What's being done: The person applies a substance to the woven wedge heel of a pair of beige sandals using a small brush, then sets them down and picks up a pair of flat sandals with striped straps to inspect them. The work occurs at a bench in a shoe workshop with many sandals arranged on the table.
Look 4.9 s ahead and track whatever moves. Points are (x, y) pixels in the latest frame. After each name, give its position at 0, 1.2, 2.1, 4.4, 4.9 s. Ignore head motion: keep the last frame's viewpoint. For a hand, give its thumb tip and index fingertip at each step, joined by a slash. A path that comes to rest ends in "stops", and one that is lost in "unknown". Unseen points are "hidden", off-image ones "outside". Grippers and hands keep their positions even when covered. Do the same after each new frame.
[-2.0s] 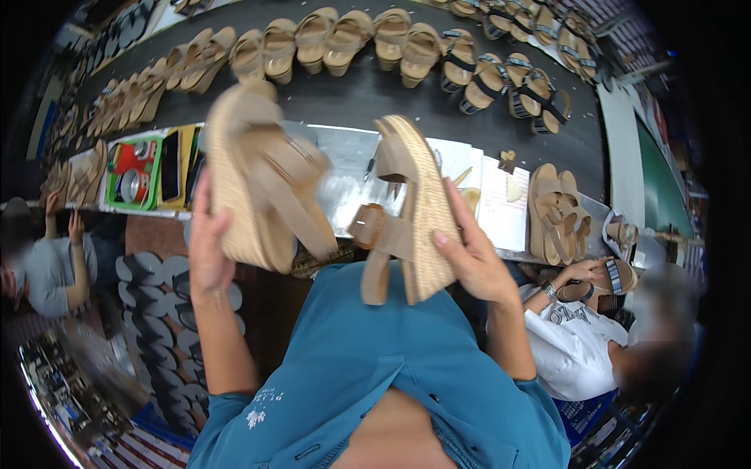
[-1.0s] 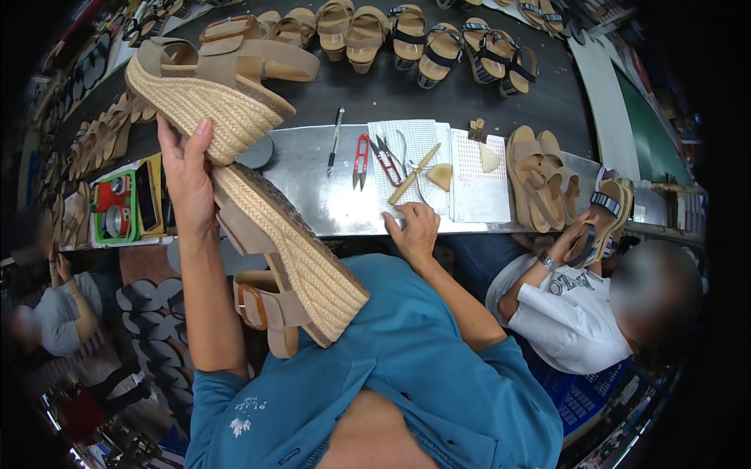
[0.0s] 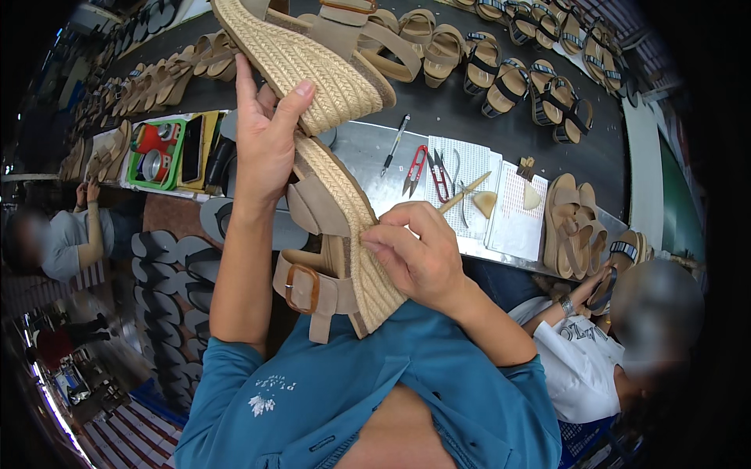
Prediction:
beige woven wedge sandal: (311, 59) (291, 57) (360, 47) (336, 35) (341, 27)
beige woven wedge sandal: (340, 240) (323, 245) (368, 242) (364, 236) (365, 234)
left hand: (306, 83)/(250, 52) (310, 82)/(258, 52) (336, 89)/(246, 34) (326, 94)/(208, 39) (334, 101)/(212, 31)
right hand: (372, 247)/(371, 236) (434, 226)/(440, 220) (472, 177)/(478, 173) (373, 93)/(383, 68) (371, 79)/(372, 63)

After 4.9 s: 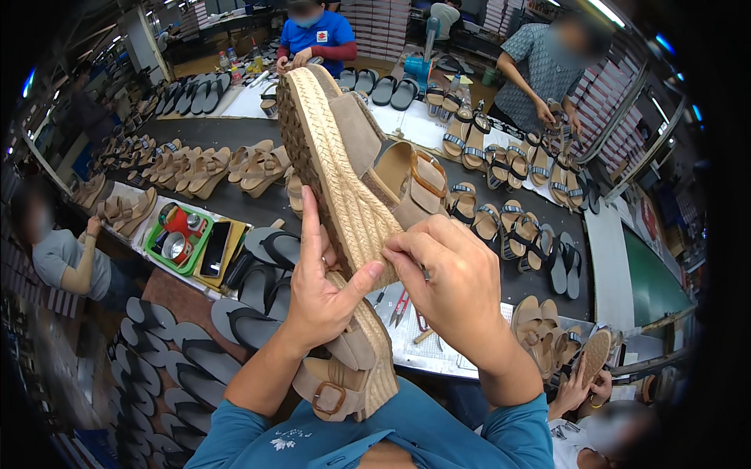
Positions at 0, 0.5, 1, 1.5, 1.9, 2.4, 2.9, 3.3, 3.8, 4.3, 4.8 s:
beige woven wedge sandal: (358, 176) (356, 177) (348, 183) (234, 183) (303, 274) (272, 270) (226, 119) (240, 109) stops
beige woven wedge sandal: (356, 354) (355, 356) (356, 359) (380, 301) (370, 243) (288, 209) (256, 97) (258, 106) stops
sandal with blue striped strap: (514, 230) (514, 230) (514, 230) (514, 230) (514, 230) (514, 230) (514, 230) (514, 230) (514, 230) (514, 230) (507, 187)
sandal with blue striped strap: (537, 246) (537, 246) (537, 246) (537, 246) (537, 246) (537, 246) (537, 246) (537, 246) (537, 246) (529, 239) (541, 205)
left hand: (377, 263)/(305, 187) (370, 263)/(300, 191) (346, 256)/(278, 195) (200, 235)/(214, 189) (276, 283)/(318, 257) (234, 299)/(255, 256) (269, 316)/(263, 291) (273, 304)/(265, 281) (347, 315)/(342, 284) (366, 324)/(359, 301) (413, 266)/(428, 258)
right hand: (399, 254)/(402, 247) (389, 253)/(396, 241) (400, 254)/(413, 242) (407, 301)/(396, 287) (372, 271)/(371, 242) (278, 292)/(289, 233) (228, 123)/(235, 93) (287, 197)/(284, 182) (480, 288)/(483, 284) (530, 237)/(532, 241) (535, 237)/(539, 242)

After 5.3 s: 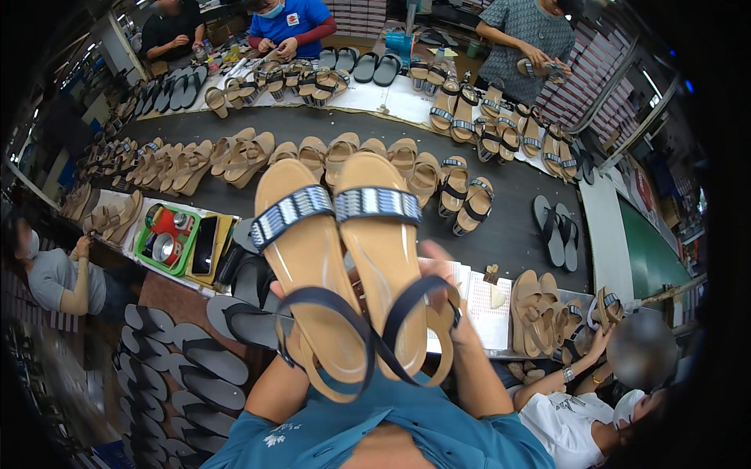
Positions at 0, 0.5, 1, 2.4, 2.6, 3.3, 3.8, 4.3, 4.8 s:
sandal with blue striped strap: (307, 276) (345, 303) (323, 304) (280, 331) (289, 328) (345, 313) (353, 298) stops
sandal with blue striped strap: (387, 264) (420, 293) (383, 305) (348, 292) (348, 292) (389, 301) stops
left hand: (269, 290)/(332, 255) (321, 292)/(364, 289) (310, 302)/(337, 296) (269, 332)/(290, 317) (273, 329)/(296, 315) (329, 308)/(336, 299) (371, 319)/(352, 290) (367, 326)/(354, 288) (358, 321)/(332, 286)
right hand: (443, 279)/(429, 254) (432, 301)/(396, 295) (397, 305)/(376, 301) (410, 301)/(417, 290) (389, 317)/(401, 295) (398, 323)/(406, 310) (407, 324)/(414, 307) (410, 324)/(411, 310) (413, 321)/(420, 307)

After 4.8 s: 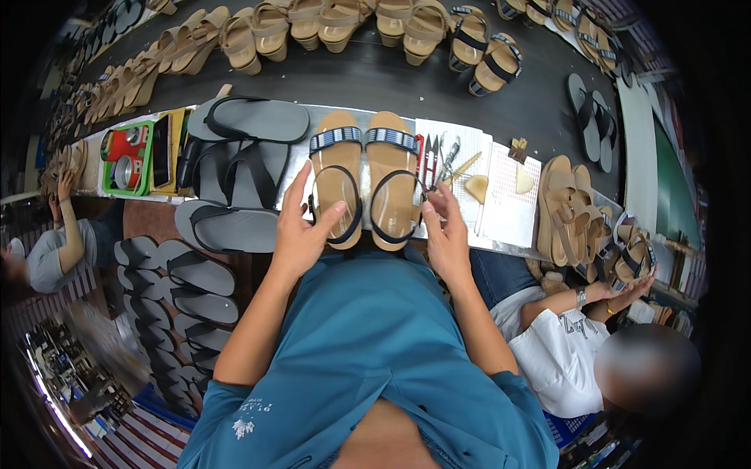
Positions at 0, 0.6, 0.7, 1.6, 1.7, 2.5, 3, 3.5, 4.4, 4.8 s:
sandal with blue striped strap: (337, 178) (341, 180) (342, 180) (341, 178) (340, 177) (286, 217) (281, 238) (263, 275) (264, 314) (263, 316)
sandal with blue striped strap: (392, 178) (376, 178) (377, 177) (392, 178) (394, 178) (387, 171) stops
red thread snips with dark blades: (431, 162) (431, 162) (431, 162) (431, 162) (431, 162) (431, 162) (433, 151) (430, 159) (251, 288) (269, 281)
left hand: (344, 208)/(308, 163) (317, 210)/(293, 192) (315, 212)/(295, 197) (341, 205)/(330, 186) (337, 205)/(326, 188) (231, 214)/(247, 207) (212, 230)/(239, 224) (214, 229)/(242, 241) (231, 267)/(262, 261) (233, 257)/(265, 277)
right hand: (421, 207)/(430, 186) (384, 200)/(406, 156) (384, 199)/(407, 155) (397, 208)/(402, 194) (397, 213)/(401, 200) (449, 182)/(451, 175) (425, 170)/(431, 161) (435, 172)/(444, 159) (332, 265)/(288, 233) (336, 267)/(302, 231)

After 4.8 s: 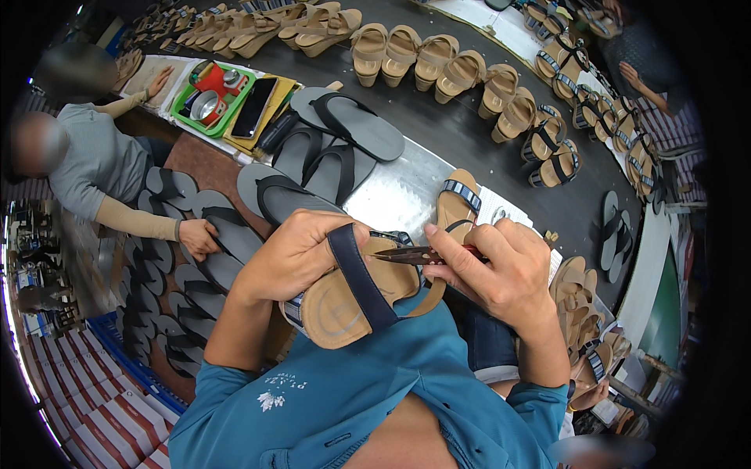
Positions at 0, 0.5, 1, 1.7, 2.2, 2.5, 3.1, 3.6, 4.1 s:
sandal with blue striped strap: (356, 288) (359, 287) (369, 283) (406, 209) (408, 183) (426, 180) (414, 182) (366, 188) (377, 185)
sandal with blue striped strap: (456, 211) (456, 211) (456, 211) (446, 228) (472, 217) (490, 219) (469, 207) (435, 208) (435, 208)
red thread snips with dark blades: (422, 254) (429, 246) (439, 251) (504, 256) stops
left hand: (365, 228)/(364, 258) (368, 226)/(368, 252) (372, 223)/(371, 244) (390, 238)/(385, 214) (371, 205)/(404, 203) (380, 207)/(419, 200) (359, 217)/(404, 208) (317, 236)/(352, 225) (321, 229)/(359, 220)
right hand: (433, 270)/(432, 232) (440, 264)/(445, 227) (452, 269)/(464, 228) (449, 272)/(463, 254) (482, 248)/(461, 234) (494, 251)/(469, 233) (477, 238)/(468, 224) (457, 288)/(464, 282) (457, 269)/(465, 266)

